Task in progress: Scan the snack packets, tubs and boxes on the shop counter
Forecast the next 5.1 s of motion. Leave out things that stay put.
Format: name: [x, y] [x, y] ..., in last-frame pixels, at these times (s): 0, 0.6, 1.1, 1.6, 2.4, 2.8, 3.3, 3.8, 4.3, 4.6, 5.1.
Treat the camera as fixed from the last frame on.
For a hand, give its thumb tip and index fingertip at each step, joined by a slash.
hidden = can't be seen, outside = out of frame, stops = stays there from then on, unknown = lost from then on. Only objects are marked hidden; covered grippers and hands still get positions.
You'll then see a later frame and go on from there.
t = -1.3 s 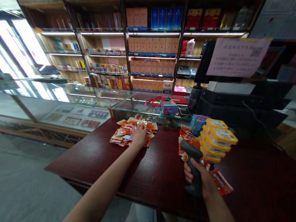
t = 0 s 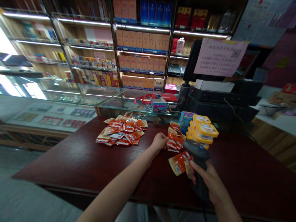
dark gray handheld barcode scanner: [199, 163] [173, 151] [174, 150] [175, 152] [175, 151] [186, 150] [188, 153] [187, 153] [177, 148] [176, 145] [179, 149]
orange snack packet: [172, 139] [154, 132] [155, 133] [129, 121] [131, 124] [126, 122] stops
orange snack packet: hidden hidden hidden hidden hidden [175, 127] [176, 128] [165, 125] [157, 131] stops
left hand: [169, 139]/[168, 143] [151, 138]/[150, 140] [151, 138]/[150, 140] [132, 123]/[131, 122] [130, 124]/[130, 122] [161, 130]/[162, 127] [174, 125]/[173, 128] [163, 125]/[162, 128] [154, 133]/[153, 135] stops
right hand: [190, 160]/[189, 159] [164, 147]/[167, 149] [169, 147]/[168, 147] [171, 149]/[170, 151] [171, 149]/[169, 150] [179, 146]/[179, 147] [182, 149]/[180, 149] [182, 149]/[180, 149] [169, 143]/[172, 148] [167, 141]/[171, 148] [174, 144]/[173, 145]

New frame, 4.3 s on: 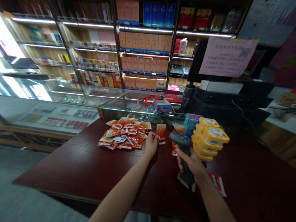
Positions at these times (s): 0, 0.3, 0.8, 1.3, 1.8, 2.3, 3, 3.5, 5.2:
dark gray handheld barcode scanner: [184, 155] [182, 151] [186, 155] [184, 155] [185, 156] [192, 154] [186, 155] [182, 158] [185, 157]
orange snack packet: [161, 134] [161, 134] [160, 135] [124, 122] [124, 125] [123, 125] [123, 125] [123, 125] hidden
orange snack packet: [175, 149] [175, 149] [175, 149] [175, 149] [175, 149] [175, 149] [159, 137] [161, 140] [136, 124]
left hand: [158, 136]/[157, 138] [158, 136]/[157, 139] [157, 135]/[156, 138] [120, 121]/[119, 123] [120, 125]/[119, 125] [166, 139]/[167, 139] [157, 134]/[155, 133] [159, 140]/[155, 136] [135, 121]/[135, 118]
right hand: [175, 149]/[178, 154] [174, 146]/[177, 154] [180, 150]/[179, 150] [179, 151]/[177, 153] [179, 152]/[178, 154] [186, 147]/[185, 149] [180, 149]/[179, 149] [174, 156]/[175, 156] [178, 153]/[177, 153]

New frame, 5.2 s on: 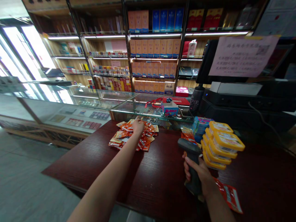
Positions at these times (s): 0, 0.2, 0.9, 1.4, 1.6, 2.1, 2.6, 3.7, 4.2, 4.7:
dark gray handheld barcode scanner: [192, 162] [192, 161] [199, 159] [193, 158] [190, 160] [192, 160] [193, 160] [192, 160] [193, 161] [198, 159]
orange snack packet: [187, 134] [187, 134] [189, 133] [176, 136] [169, 136] [168, 137] [166, 135] [132, 128] [131, 126] [131, 126]
left hand: [142, 123]/[142, 120] [145, 123]/[145, 120] [187, 135]/[185, 138] [168, 135]/[169, 137] [164, 137]/[164, 140] [164, 138]/[164, 140] [161, 135]/[162, 136] [146, 132]/[139, 132] [146, 132]/[141, 129] [179, 137]/[178, 134]
right hand: [185, 157]/[184, 157] [184, 156]/[184, 156] [191, 150]/[193, 153] [185, 156]/[185, 153] [182, 158]/[182, 153] [183, 158]/[184, 157] [184, 158]/[184, 157] [184, 158]/[185, 156] [184, 157]/[185, 157] [190, 150]/[192, 153]

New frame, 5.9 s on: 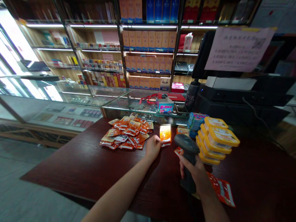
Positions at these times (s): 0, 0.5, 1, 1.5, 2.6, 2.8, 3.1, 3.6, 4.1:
dark gray handheld barcode scanner: [188, 157] [187, 159] [187, 158] [187, 159] [186, 159] [186, 160] [193, 158] [196, 155] [193, 157]
orange snack packet: [166, 135] [165, 135] [166, 136] [163, 137] [129, 123] stops
orange snack packet: [179, 151] [179, 151] [179, 151] [179, 151] [179, 151] [179, 151] [179, 151] [183, 153] [167, 135]
left hand: [163, 141]/[160, 143] [162, 142]/[160, 144] [163, 143]/[161, 145] [157, 136]/[154, 137] [131, 127]/[125, 124] [131, 127]/[126, 124] [145, 130]/[143, 125] [184, 147]/[179, 146] [168, 139]/[163, 141]
right hand: [179, 155]/[181, 155] [177, 157]/[181, 159] [177, 157]/[179, 159] [177, 157]/[179, 158] [177, 158]/[179, 159] [177, 157]/[179, 158] [183, 152]/[185, 154] [187, 150]/[189, 150] [185, 152]/[185, 149]

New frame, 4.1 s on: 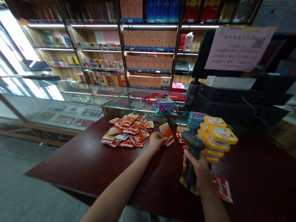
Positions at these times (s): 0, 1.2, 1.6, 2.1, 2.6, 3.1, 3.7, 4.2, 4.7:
dark gray handheld barcode scanner: [192, 154] [184, 157] [184, 158] [184, 159] [184, 159] [184, 159] [204, 160] [209, 165] [189, 163]
orange snack packet: [166, 134] [153, 134] [145, 141] [145, 137] [143, 136] stops
orange snack packet: hidden hidden hidden hidden hidden hidden [190, 148] [189, 146] [162, 136]
left hand: [168, 138]/[163, 140] [147, 133]/[148, 131] [141, 139]/[143, 140] [148, 143]/[142, 141] [145, 142]/[138, 141] [140, 139]/[134, 135] [169, 145]/[168, 142] [186, 143]/[185, 145] [159, 139]/[157, 141]
right hand: [184, 150]/[184, 147] [175, 157]/[177, 155] [175, 157]/[177, 156] [175, 158]/[177, 156] [175, 158]/[177, 156] [175, 158]/[177, 156] [193, 156]/[195, 154] [197, 162]/[198, 158] [182, 159]/[180, 155]

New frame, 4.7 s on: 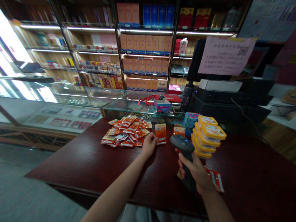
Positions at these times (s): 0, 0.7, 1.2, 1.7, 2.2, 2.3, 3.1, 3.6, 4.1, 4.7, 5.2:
dark gray handheld barcode scanner: [185, 157] [176, 153] [182, 157] [181, 156] [182, 156] [182, 156] [190, 152] [190, 153] [186, 153] stops
orange snack packet: [160, 134] [156, 134] [152, 130] [130, 121] [131, 122] [131, 122] [134, 125] [134, 125] [134, 125] [134, 125] hidden
orange snack packet: [179, 133] [179, 133] [179, 133] [179, 133] [179, 133] [179, 133] [179, 133] [179, 131] [166, 134] [166, 135] [140, 120]
left hand: [158, 138]/[156, 140] [155, 139]/[154, 141] [150, 133]/[149, 131] [129, 121]/[129, 120] [133, 124]/[133, 123] [136, 124]/[136, 122] [180, 137]/[173, 135] [180, 135]/[174, 134] [166, 139]/[165, 135] [165, 140]/[165, 138] [144, 122]/[142, 123]
right hand: [179, 153]/[177, 151] [168, 150]/[170, 151] [179, 153]/[176, 153] [178, 152]/[175, 153] [178, 152]/[176, 153] [179, 151]/[176, 152] [183, 147]/[183, 146] [184, 147]/[183, 146] [179, 150]/[178, 147] [178, 152]/[178, 152] [179, 152]/[179, 151]

